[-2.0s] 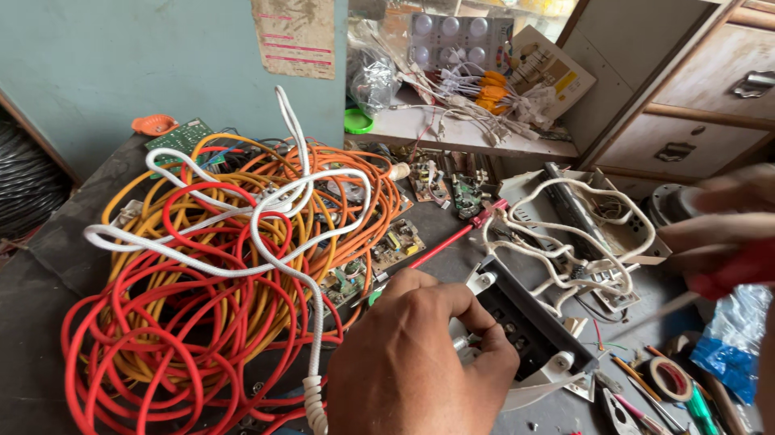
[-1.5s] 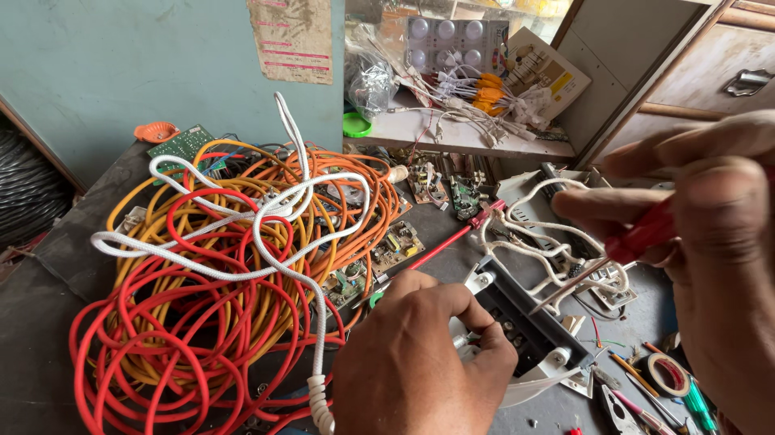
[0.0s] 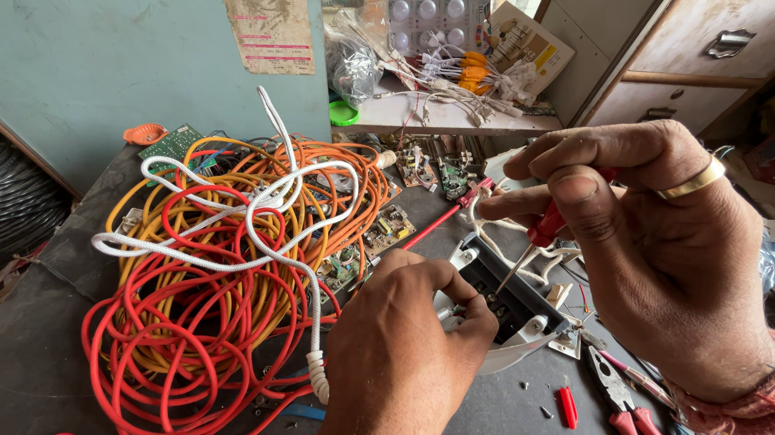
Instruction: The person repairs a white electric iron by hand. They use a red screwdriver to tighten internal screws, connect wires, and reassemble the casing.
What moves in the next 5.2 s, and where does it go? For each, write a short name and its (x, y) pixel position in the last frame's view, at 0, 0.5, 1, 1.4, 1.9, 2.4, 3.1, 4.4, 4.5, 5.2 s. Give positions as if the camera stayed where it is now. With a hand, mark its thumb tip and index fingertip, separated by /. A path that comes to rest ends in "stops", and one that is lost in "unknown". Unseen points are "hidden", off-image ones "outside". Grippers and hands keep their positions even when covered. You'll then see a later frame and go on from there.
white electric iron: (509, 307) (510, 307) (507, 306) (510, 309) (522, 323) (506, 305) (512, 310) (510, 312) (510, 307) (512, 315)
red-handled screwdriver: (547, 226) (546, 227) (546, 234) (546, 240) (566, 240) (573, 245) (575, 251) (553, 249) (569, 247) (550, 245)
left hand: (474, 308)/(456, 306) (473, 306)/(457, 308) (473, 304)/(456, 308) (479, 310)/(460, 313) (492, 313)/(484, 312) (474, 296)/(455, 293) (483, 295)/(463, 290) (477, 298)/(463, 289) (474, 294)/(457, 294) (482, 301)/(466, 300)
right hand: (577, 180)/(565, 167) (555, 189)/(553, 164) (547, 200)/(544, 131) (565, 213)/(556, 150) (575, 221)/(582, 141) (606, 240)/(611, 160) (595, 226)/(591, 150) (578, 205)/(565, 138) (569, 207)/(569, 150) (580, 240)/(583, 162)

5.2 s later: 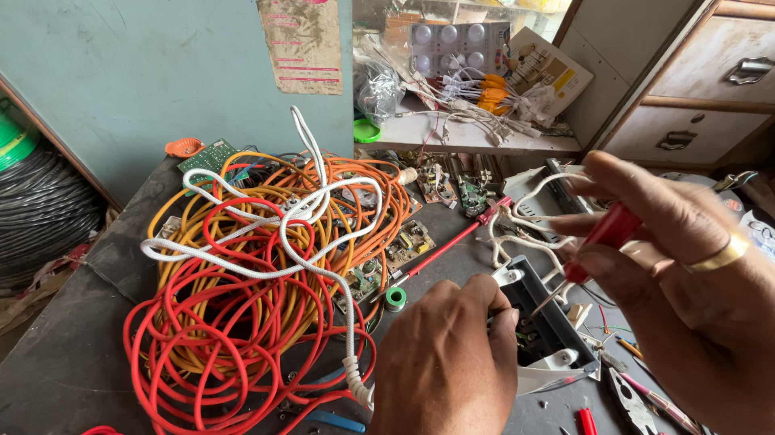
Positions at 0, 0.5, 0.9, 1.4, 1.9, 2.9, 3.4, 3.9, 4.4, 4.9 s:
white electric iron: (540, 331) (539, 330) (542, 333) (541, 338) (545, 363) (519, 384) (506, 363) (508, 362) (516, 366) (514, 365)
red-handled screwdriver: (584, 265) (600, 267) (604, 279) (605, 275) outside (546, 409) stops
white braided power cord: (291, 251) (291, 249) (292, 250) (291, 250) (305, 250) (341, 258) (331, 260) (336, 267) (331, 271) (323, 274)
left hand: (511, 317)/(495, 315) (511, 319)/(493, 306) (516, 317)/(495, 309) (514, 326)/(495, 321) (520, 346)/(499, 339) (519, 410)/(521, 369) (487, 410)/(499, 380) (484, 410)/(503, 391) (495, 409)/(503, 385) (501, 373)/(487, 352)
right hand: (609, 261)/(612, 188) (600, 269)/(623, 182) (597, 260)/(610, 178) (615, 277)/(648, 218) (562, 390)/(580, 380) (546, 417)/(532, 344) (537, 400)/(535, 339) (540, 375)/(538, 327) (544, 371)/(541, 337) (539, 368)/(535, 341)

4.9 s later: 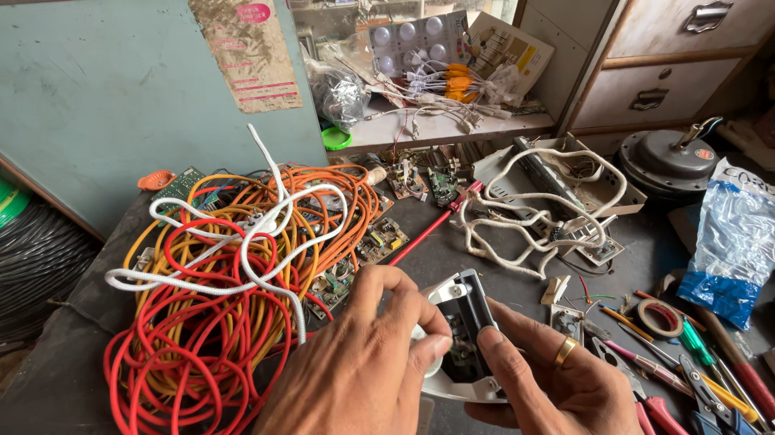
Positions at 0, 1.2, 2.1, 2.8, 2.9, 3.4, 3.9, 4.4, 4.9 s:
white electric iron: (463, 338) (458, 337) (423, 352) (429, 350) (429, 351) (434, 347) (428, 344) stops
white braided power cord: (252, 273) (248, 260) (248, 262) (238, 259) stops
left hand: (437, 345)/(426, 327) (435, 348)/(431, 336) (405, 375)/(393, 363) (393, 368)/(383, 356) (397, 372)/(386, 362) (405, 370)/(398, 358) (397, 344)/(396, 328) (401, 334)/(397, 317) (394, 332)/(390, 311)
right hand: (493, 338)/(493, 314) (486, 337)/(493, 324) (466, 357)/(474, 341) (550, 362)/(548, 354) (548, 365)/(546, 355) (569, 317)/(562, 310) (459, 333)/(443, 310) (456, 328)/(438, 308) (453, 337)/(431, 313)

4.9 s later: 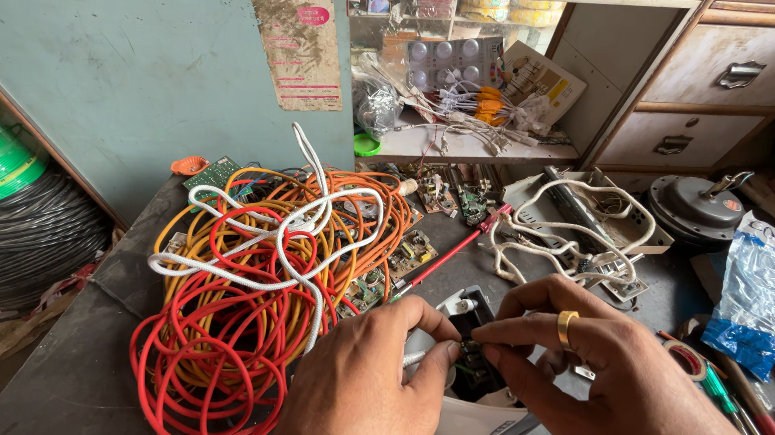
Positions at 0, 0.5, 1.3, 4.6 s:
left hand: (446, 358)/(440, 335) (454, 351)/(442, 332) (451, 370)/(439, 360) (450, 408)/(443, 398)
right hand: (504, 369)/(482, 342) (499, 366)/(482, 347) (521, 420)/(501, 377) (489, 394)/(495, 391)

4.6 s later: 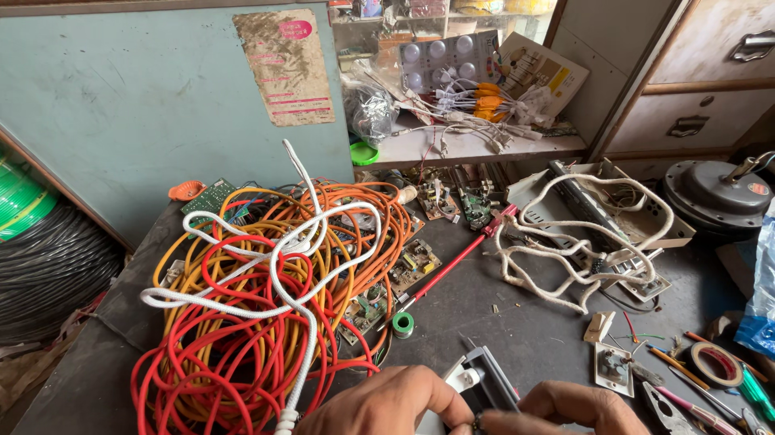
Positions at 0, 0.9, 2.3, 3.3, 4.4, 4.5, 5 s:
white electric iron: (475, 393) (506, 406) (459, 410) (488, 403) (500, 394) (499, 394) (494, 397)
left hand: outside/(445, 425) outside outside outside outside/(479, 411) outside/(478, 410) outside/(483, 401)
right hand: (500, 413)/(507, 408) outside/(541, 429) (515, 434)/(498, 396) (506, 433)/(488, 390) (554, 426)/(522, 400) (556, 426)/(518, 399) (563, 419)/(537, 355)

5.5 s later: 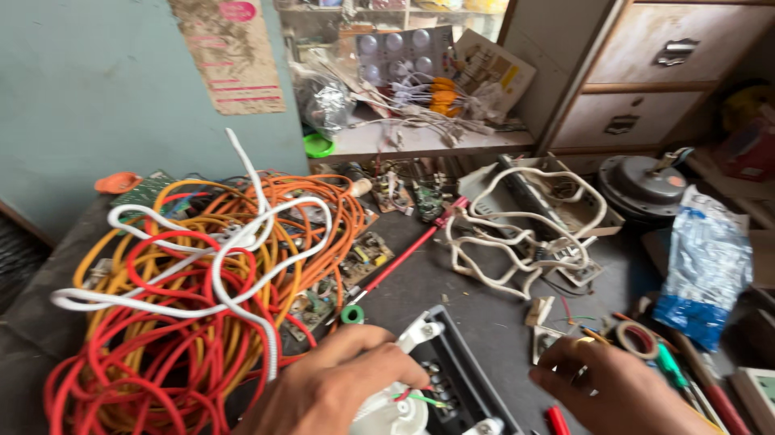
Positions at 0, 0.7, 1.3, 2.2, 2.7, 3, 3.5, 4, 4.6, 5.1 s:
white electric iron: (438, 387) (450, 390) (471, 396) (471, 403) (444, 404) (443, 400) (440, 398) (433, 401) (421, 395) (421, 397)
red-handled screwdriver: hidden (550, 317) (586, 322) (559, 338) (525, 332) (533, 337) (528, 336) (518, 344) (507, 336) (501, 335)
left hand: (401, 416)/(415, 385) (411, 422)/(424, 385) (435, 426)/(449, 397) (434, 430)/(448, 395) (421, 432)/(426, 394) (420, 428)/(425, 378) (419, 429)/(423, 369) (414, 406)/(426, 347) outside/(416, 314) outside/(420, 313)
right hand: (539, 382)/(547, 372) (564, 329)/(555, 308) (652, 304)/(669, 245) (632, 321)/(623, 246) (573, 319)/(563, 272) (563, 314)/(569, 269) (576, 309)/(569, 266) (559, 316)/(551, 287) (556, 320)/(542, 290) (550, 316)/(537, 287)

